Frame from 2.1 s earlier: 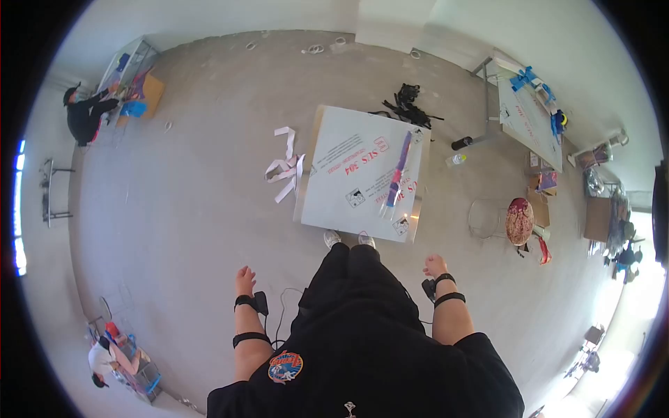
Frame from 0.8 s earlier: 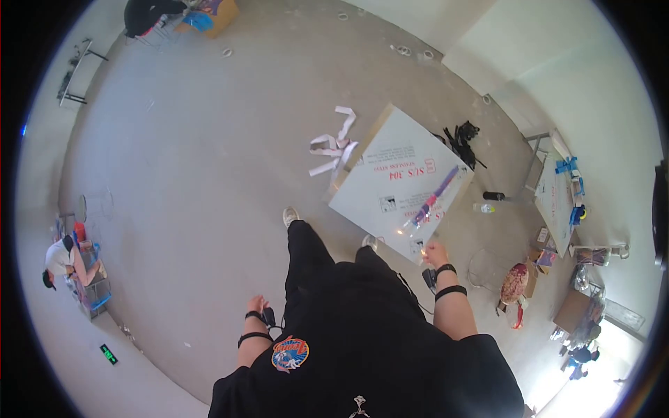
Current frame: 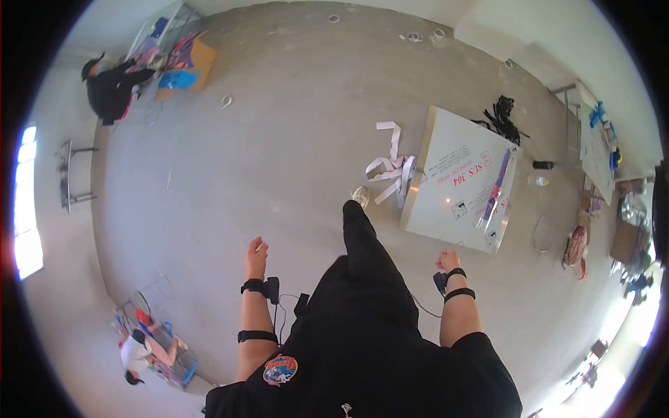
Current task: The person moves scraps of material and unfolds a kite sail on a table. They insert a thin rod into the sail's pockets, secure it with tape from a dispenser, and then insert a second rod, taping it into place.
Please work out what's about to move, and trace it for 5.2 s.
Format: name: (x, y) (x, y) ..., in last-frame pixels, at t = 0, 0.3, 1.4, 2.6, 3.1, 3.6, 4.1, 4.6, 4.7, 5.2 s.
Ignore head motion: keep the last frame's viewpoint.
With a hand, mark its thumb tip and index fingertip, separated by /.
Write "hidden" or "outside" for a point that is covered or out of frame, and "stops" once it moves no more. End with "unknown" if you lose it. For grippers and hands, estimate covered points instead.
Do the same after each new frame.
white fabric strips: (391, 167) (391, 167) (357, 170) (379, 152) (421, 135) (466, 118) (456, 134) (463, 129) (468, 165) (445, 182)
left hand: (263, 244)/(258, 239) (295, 167)/(293, 163) (363, 157)/(364, 159) (385, 133)/(392, 136) (445, 107)/(455, 117) (513, 42)/(516, 46) (480, 30)/(482, 31) (505, 110)/(511, 113) (501, 142)/(511, 148) (491, 155)/(498, 167)
right hand: (440, 253)/(438, 254) (407, 219)/(406, 221) (362, 167)/(360, 161) (403, 149)/(404, 138) (437, 147)/(465, 134) (490, 168)/(489, 162) (476, 241)/(473, 243) (479, 179)/(474, 178) (492, 166)/(487, 162) (492, 170)/(494, 160)

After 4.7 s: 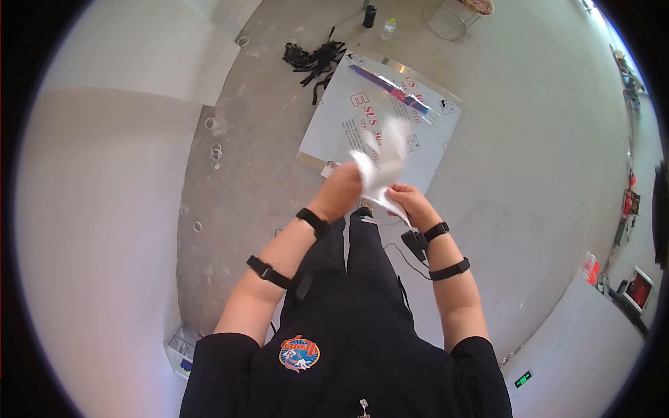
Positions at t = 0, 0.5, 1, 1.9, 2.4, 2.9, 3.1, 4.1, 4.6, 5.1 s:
white fabric strips: (376, 176) (392, 220) (370, 194) (360, 159) stops
left hand: (362, 187)/(372, 175) (377, 205)/(394, 200) (336, 171)/(346, 161) (314, 203)/(310, 187) (247, 249)/(239, 246) (175, 214)/(173, 214) (158, 181)/(157, 179) (234, 10)/(238, 13) (270, 35)/(273, 37) (281, 36)/(284, 38)
right hand: (389, 190)/(382, 190) (398, 224)/(385, 208) (405, 206)/(400, 197) (405, 230)/(404, 229) (423, 202)/(421, 197) (336, 182)/(336, 180) (318, 183)/(318, 180) (292, 59)/(304, 56) (309, 58)/(326, 59) (313, 57)/(329, 55)

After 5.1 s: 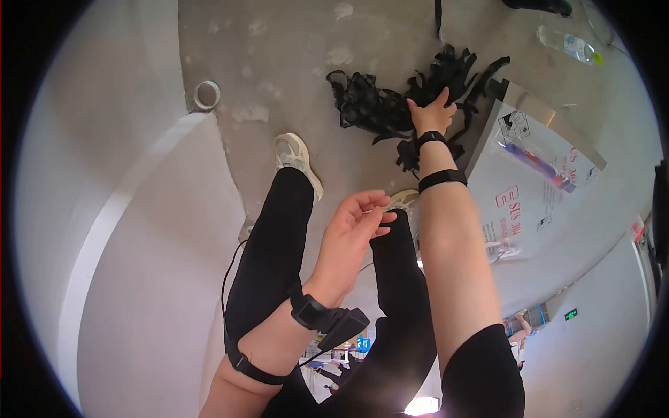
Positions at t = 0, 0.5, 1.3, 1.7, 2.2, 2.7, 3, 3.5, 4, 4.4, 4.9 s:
bunch of black strips: (410, 99) (394, 122) (298, 142) (290, 139) (295, 141) (407, 195) (491, 271) (487, 267) (459, 236) stops
low square steel table: (528, 172) (528, 172) (528, 172) (528, 172) (528, 172) (528, 172) (528, 172) (528, 172) (528, 172) (488, 182) (495, 194)
left hand: (377, 211)/(383, 195) (370, 196)/(352, 177) (312, 180)/(303, 164) (301, 174)/(293, 157) (304, 177)/(296, 161) (409, 251)/(410, 236) (427, 260)/(422, 249) (492, 213)/(482, 198) (533, 96)/(524, 72) (532, 79)/(511, 75) (520, 77)/(505, 82)
right hand: (411, 102)/(449, 90) (407, 152)/(405, 138) (432, 155)/(451, 143) (423, 140)/(432, 131) (389, 119)/(390, 117) (413, 234)/(417, 213) (495, 285)/(498, 279) (489, 275)/(490, 276) (458, 266)/(451, 268) (438, 263)/(432, 253) (418, 266)/(415, 261)

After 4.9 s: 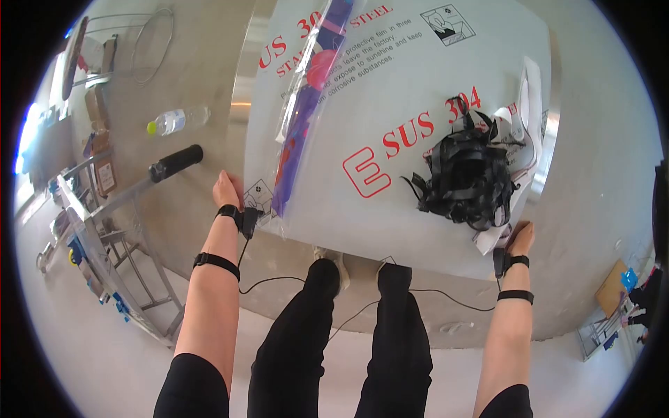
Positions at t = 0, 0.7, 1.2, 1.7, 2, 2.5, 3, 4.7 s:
low square steel table: (397, 120) (386, 133) (404, 121) stops
left hand: (223, 173)/(236, 182) (226, 194)/(238, 203) (222, 216)/(226, 218) (209, 387)/(191, 373) (178, 388)/(159, 367) (149, 407)/(134, 380) outside unknown
right hand: (530, 222)/(520, 226) (515, 231)/(505, 233) (515, 260)/(508, 262) outside/(511, 400) outside outside (555, 385)/(563, 374) unknown

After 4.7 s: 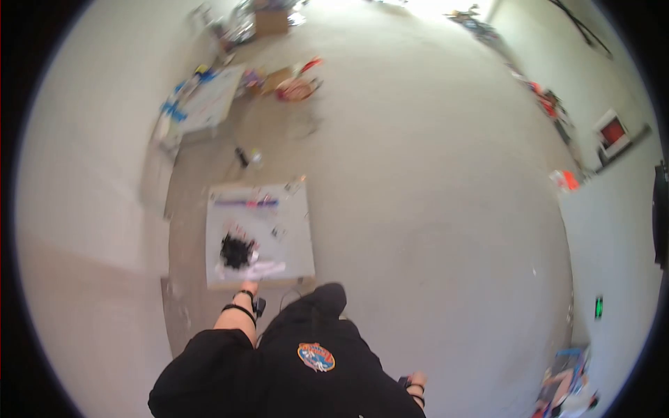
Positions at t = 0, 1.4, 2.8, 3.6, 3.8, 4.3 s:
left hand: (255, 284)/(253, 286) (350, 270)/(344, 274) (285, 225)/(284, 233) (292, 307)/(297, 308) (290, 314)/(299, 312) (294, 312)/(296, 309)
right hand: (409, 377)/(412, 381) (371, 110)/(367, 108) (255, 135)/(254, 134) (266, 178)/(272, 183) (262, 180)/(268, 185) (260, 179)/(262, 183)

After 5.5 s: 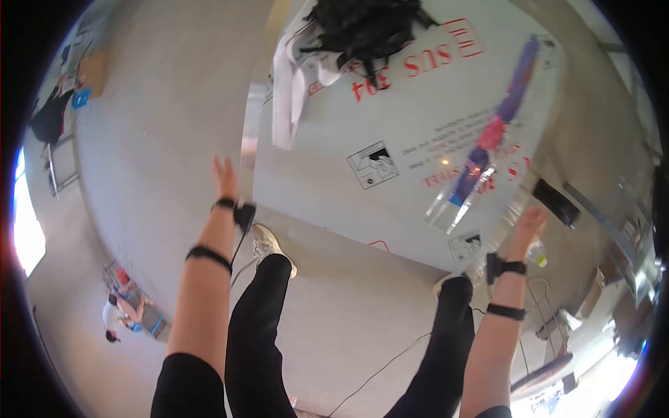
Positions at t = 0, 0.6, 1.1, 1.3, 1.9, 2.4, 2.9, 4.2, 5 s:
left hand: (227, 158)/(214, 154) (201, 398)/(199, 390) outside outside outside outside unknown
right hand: (528, 210)/(539, 208) (466, 405)/(482, 395) outside/(479, 417) outside outside outside outside outside outside/(543, 415)

